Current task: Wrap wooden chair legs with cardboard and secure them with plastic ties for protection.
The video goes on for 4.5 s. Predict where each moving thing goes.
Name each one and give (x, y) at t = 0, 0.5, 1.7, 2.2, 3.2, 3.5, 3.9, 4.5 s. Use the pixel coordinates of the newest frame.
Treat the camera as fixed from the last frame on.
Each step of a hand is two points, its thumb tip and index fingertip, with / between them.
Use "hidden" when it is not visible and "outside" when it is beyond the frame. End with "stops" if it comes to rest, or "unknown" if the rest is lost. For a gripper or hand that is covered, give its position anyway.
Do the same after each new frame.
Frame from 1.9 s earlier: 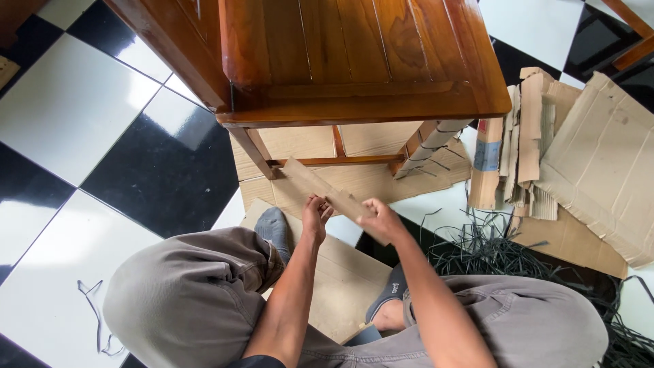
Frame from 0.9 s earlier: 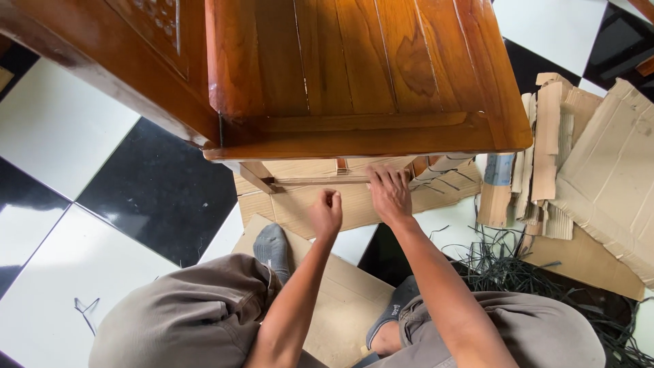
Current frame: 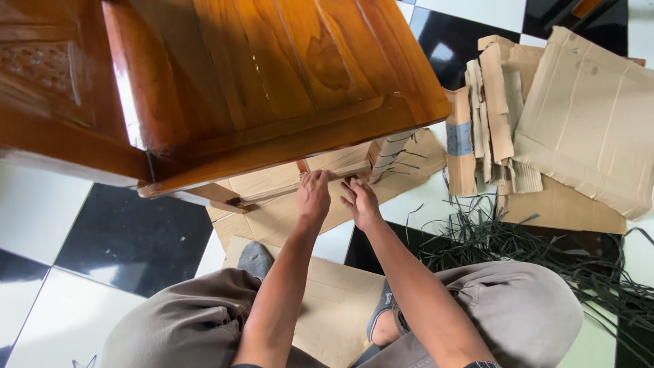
black plastic tie: hidden hidden (363, 210) (354, 200) (353, 179) (351, 183) (354, 180) (353, 167)
left hand: (321, 185)/(328, 177) (336, 192)/(320, 164) (361, 202)/(358, 208) (352, 196)/(351, 195) (348, 181)/(348, 173) (346, 177)/(347, 171) (351, 165)/(344, 169) (354, 169)/(345, 172)
right hand: (351, 180)/(353, 175) (378, 218)/(379, 216) (376, 217)/(373, 216) (359, 204)/(360, 210) (359, 172)/(357, 175) (358, 165)/(358, 174) (355, 169)/(357, 180) (360, 164)/(355, 168)

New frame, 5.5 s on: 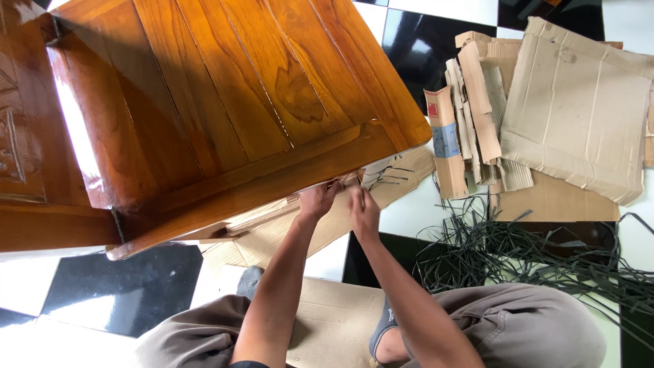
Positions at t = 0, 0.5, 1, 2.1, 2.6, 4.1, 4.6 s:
right hand: (352, 188)/(347, 203) (341, 196)/(349, 181) (346, 196)/(344, 195) (345, 198)/(344, 197) (349, 188)/(349, 189) (350, 186)/(351, 189) (351, 196)/(351, 197)

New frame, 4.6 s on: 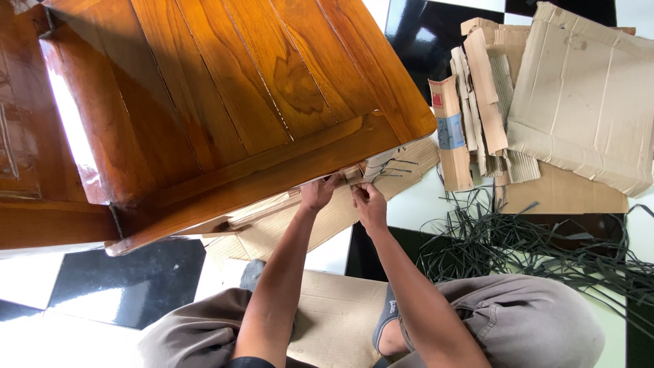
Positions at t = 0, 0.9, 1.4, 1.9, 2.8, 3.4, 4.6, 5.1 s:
right hand: (353, 190)/(352, 191) (352, 190)/(351, 188) (347, 182)/(346, 177) (348, 182)/(348, 180) (345, 184)/(345, 183) (348, 186)/(346, 183) (348, 189)/(350, 188) (350, 194)/(351, 197)

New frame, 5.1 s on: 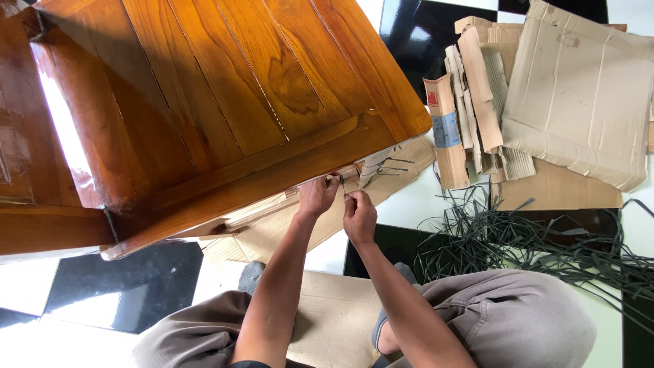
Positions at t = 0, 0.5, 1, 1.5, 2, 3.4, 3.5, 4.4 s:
black plastic tie: hidden hidden hidden hidden (428, 228) (354, 222) (351, 224) (333, 213)
left hand: (337, 182)/(338, 177) (334, 181)/(338, 172) (358, 215)/(365, 202) (365, 248)/(368, 247) (365, 248)/(367, 247) (339, 211)/(340, 216) (330, 209)/(331, 212) (327, 207)/(325, 205)
right hand: (347, 196)/(348, 198) (345, 215)/(345, 216) (395, 237)/(391, 236) (411, 242)/(416, 239) (422, 237)/(421, 232) (373, 233)/(371, 237) (371, 233)/(371, 236) (342, 220)/(343, 229)

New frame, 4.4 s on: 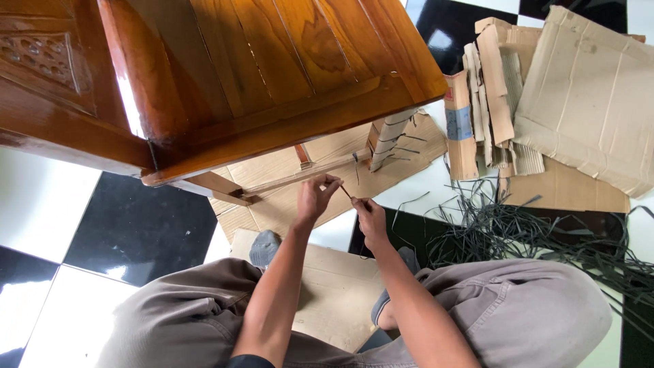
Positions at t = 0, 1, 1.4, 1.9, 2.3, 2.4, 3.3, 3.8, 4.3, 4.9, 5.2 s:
black plastic tie: (345, 191) (327, 195) (326, 194) (327, 195) (327, 178) (328, 177) (327, 166) (326, 169) (328, 175) stops
left hand: (340, 185)/(339, 183) (323, 162)/(320, 170) (324, 161)/(316, 172) (325, 163)/(317, 169) (323, 161)/(316, 168) (325, 161)/(315, 175) (326, 162)/(317, 176) (322, 164)/(316, 176) (323, 165)/(316, 179) (325, 160)/(319, 173) (327, 171)/(327, 167)
right hand: (354, 199)/(354, 208) (330, 178)/(331, 175) (329, 178)/(331, 179) (330, 177)/(331, 175) (328, 184)/(325, 187) (329, 181)/(327, 188) (341, 151)/(338, 156) (339, 181)/(337, 175) (322, 183)/(327, 170) (328, 185)/(326, 186) (333, 180)/(335, 181)

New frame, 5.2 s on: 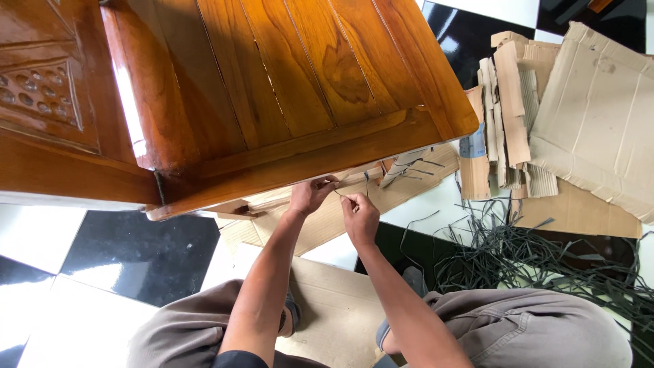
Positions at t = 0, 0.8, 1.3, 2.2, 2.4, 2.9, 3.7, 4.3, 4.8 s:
right hand: (343, 198)/(345, 199) (341, 186)/(342, 182) (341, 187)/(340, 185) (344, 182)/(345, 184) (342, 181)/(343, 184) (340, 194)/(340, 195) (345, 189)/(344, 186) (335, 187)/(336, 185) (339, 186)/(339, 185)

